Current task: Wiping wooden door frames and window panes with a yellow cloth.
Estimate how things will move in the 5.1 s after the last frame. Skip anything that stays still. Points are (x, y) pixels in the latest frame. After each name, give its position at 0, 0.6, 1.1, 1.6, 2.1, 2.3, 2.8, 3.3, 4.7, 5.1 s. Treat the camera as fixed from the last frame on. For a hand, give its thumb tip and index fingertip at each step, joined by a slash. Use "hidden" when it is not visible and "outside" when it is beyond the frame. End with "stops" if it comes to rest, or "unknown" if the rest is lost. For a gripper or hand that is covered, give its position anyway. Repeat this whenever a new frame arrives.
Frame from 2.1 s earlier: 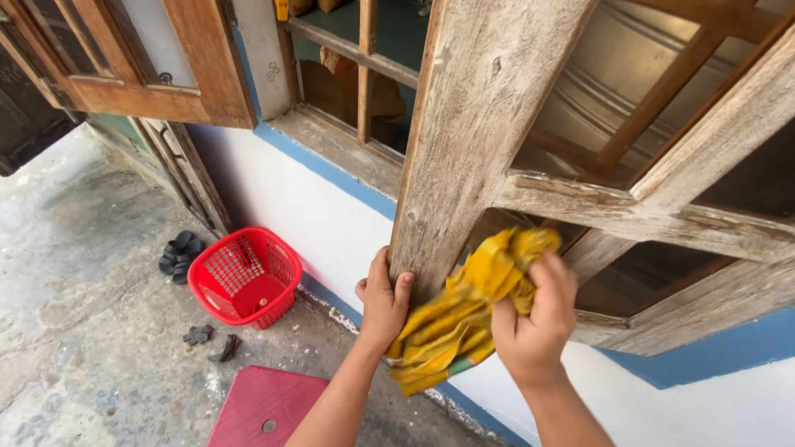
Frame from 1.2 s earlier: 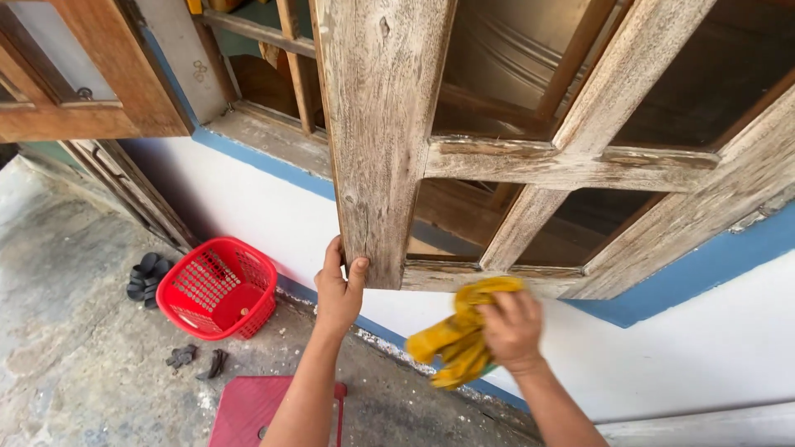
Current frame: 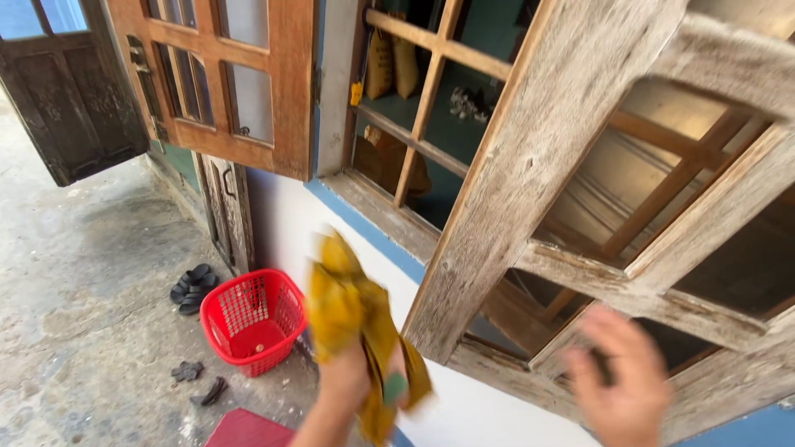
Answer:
yellow cloth: (358, 325) (503, 150) (393, 329) (578, 278) outside outside outside (642, 37) (652, 66) outside
wooden window shutter with glass panes and one weathered side: (627, 230) (627, 230) (627, 230) (627, 230) (688, 70) (732, 56) (732, 69) (750, 57) outside (794, 90)
left hand: (358, 311)/(345, 288) (459, 169)/(481, 129) (379, 334)/(388, 310) (506, 242)/(520, 183) (437, 186)/(448, 187) (437, 188)/(450, 191) (433, 192)/(442, 186) (433, 191)/(439, 185) (435, 196)/(436, 186) (440, 199)/(436, 189)
right hand: (570, 351)/(581, 329) (712, 307)/(716, 300) (648, 282)/(652, 279) (582, 321)/(664, 287) outside (549, 18)/outside outside outside (725, 39)/outside outside

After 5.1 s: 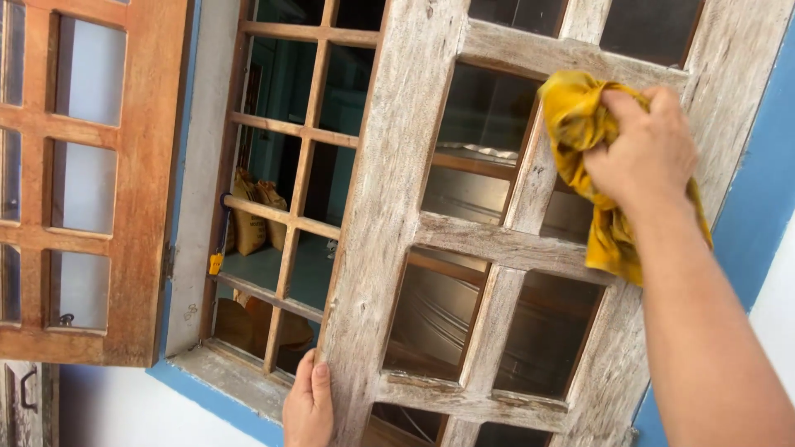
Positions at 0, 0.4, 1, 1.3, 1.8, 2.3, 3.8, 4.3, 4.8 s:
yellow cloth: (590, 161) (660, 206) (619, 249) (573, 295) (584, 204) (576, 189) (519, 288) (616, 205) (518, 316)
wooden window shutter with glass panes and one weathered side: (522, 236) (515, 232) (518, 231) (512, 235) (515, 238) (508, 237) (519, 227) (516, 234) (506, 233)
right hand: (590, 153)/(612, 97) (648, 138)/(661, 108) (628, 193)/(653, 194) (571, 248)/(596, 241) (595, 195)/(606, 166) (577, 154)/(594, 137) (536, 239)/(541, 207) (637, 160)/(664, 139) (523, 280)/(536, 261)

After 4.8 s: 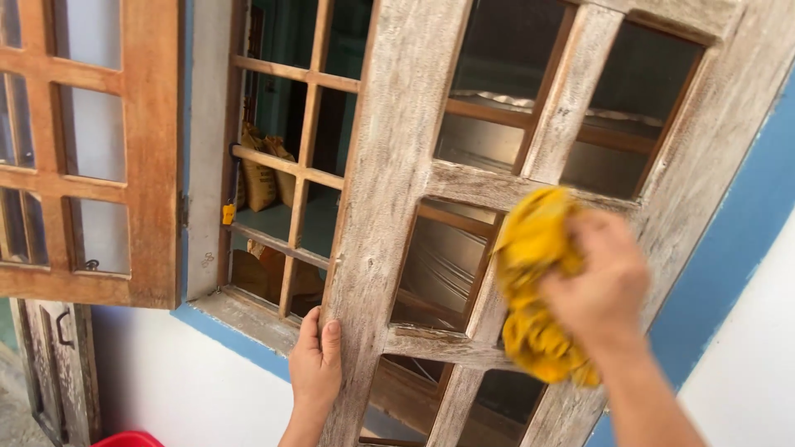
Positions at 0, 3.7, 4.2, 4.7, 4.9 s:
yellow cloth: (537, 283) hidden hidden outside outside
wooden window shutter with glass panes and one weathered side: (528, 199) (553, 254) (686, 322) outside outside
left hand: (333, 319)/(325, 309) outside unknown

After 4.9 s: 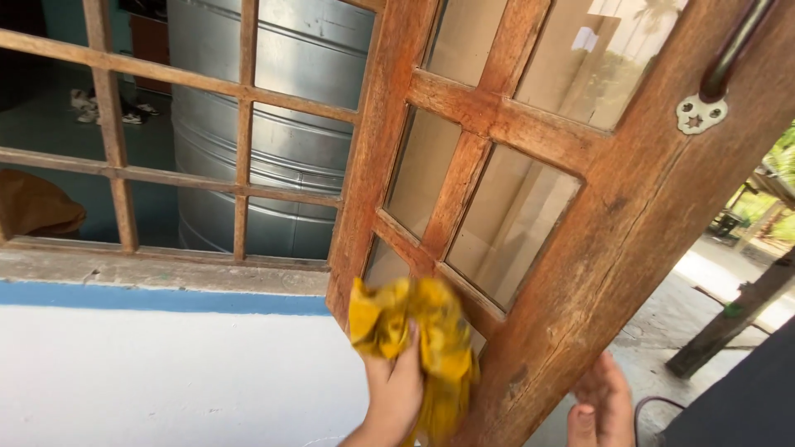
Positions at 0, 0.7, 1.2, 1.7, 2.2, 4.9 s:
yellow cloth: (422, 338) (410, 281) (401, 280) (441, 263) (447, 245) (309, 286)
wooden window shutter with glass panes and one weathered side: (534, 186) (487, 151) (485, 145) (493, 142) (494, 142) hidden
left hand: (418, 330)/(410, 309) (512, 312)/(523, 270) (513, 272)/(528, 249) (508, 177)/(526, 179) (555, 201)/(554, 194) (335, 286)/(332, 263)
right hand: (578, 394)/(597, 351) (595, 326)/(621, 297) (593, 325)/(610, 301) (600, 329)/(614, 306) (601, 326)/(611, 307) unknown

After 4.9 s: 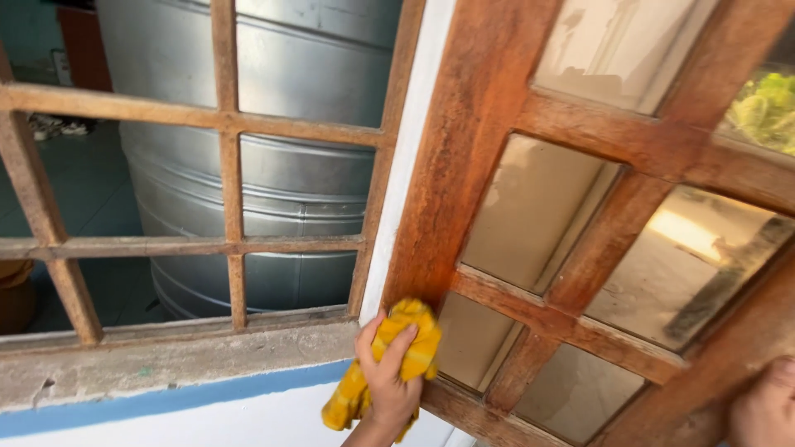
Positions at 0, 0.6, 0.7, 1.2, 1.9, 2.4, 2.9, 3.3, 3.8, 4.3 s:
yellow cloth: (391, 354) (530, 439) outside outside (502, 429) (472, 347) (451, 327) (486, 342) (532, 356) (566, 348)
wooden window shutter with glass panes and one weathered side: hidden (634, 255) (634, 255) (634, 255) (634, 255) (600, 226) (579, 216) (604, 226) (602, 217) (615, 201)
left hand: (419, 346)/(416, 322) (539, 389)/(537, 370) (532, 402)/(542, 393) outside/(506, 429) (440, 342)/(436, 333) (468, 298)/(478, 270) (453, 290)/(466, 270) (477, 301)/(494, 279) (527, 318)/(540, 294) (550, 309)/(566, 288)

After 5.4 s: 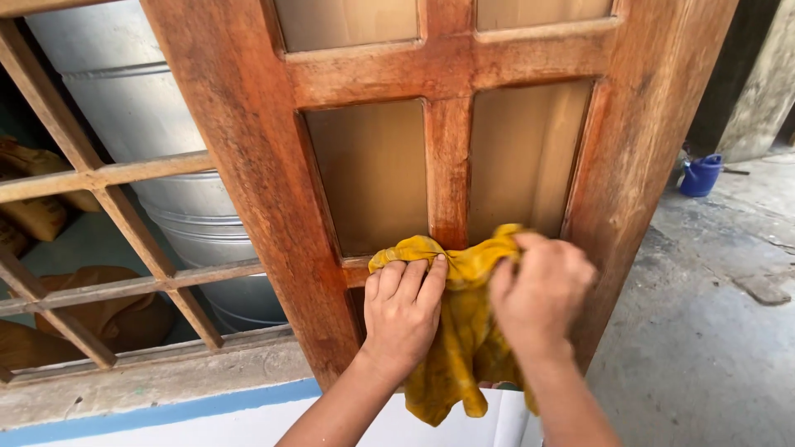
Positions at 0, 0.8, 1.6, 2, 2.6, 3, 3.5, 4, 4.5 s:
yellow cloth: (462, 317) (497, 317) (492, 327) (500, 331) (500, 337) (502, 344) (500, 347) (509, 352) (511, 348)
wooden window shutter with glass panes and one weathered side: (450, 161) (434, 177) (422, 215) (425, 226) (447, 238) (446, 241) (437, 238) (436, 236) (446, 227)
left hand: (434, 284)/(442, 259) (498, 287)/(505, 248) (478, 294)/(487, 265) (482, 302)/(490, 274) (472, 301)/(480, 274) (478, 297)/(488, 278) (480, 302)/(493, 279) (500, 308)/(509, 276) (503, 302)/(504, 270)
right hand: (503, 265)/(512, 243) (521, 271)/(540, 249) (507, 274)/(525, 257) (506, 273)/(532, 265) (513, 292)/(535, 275) (514, 292)/(534, 278) (530, 295)/(547, 282) (525, 295)/(533, 286) (518, 302)/(524, 294)

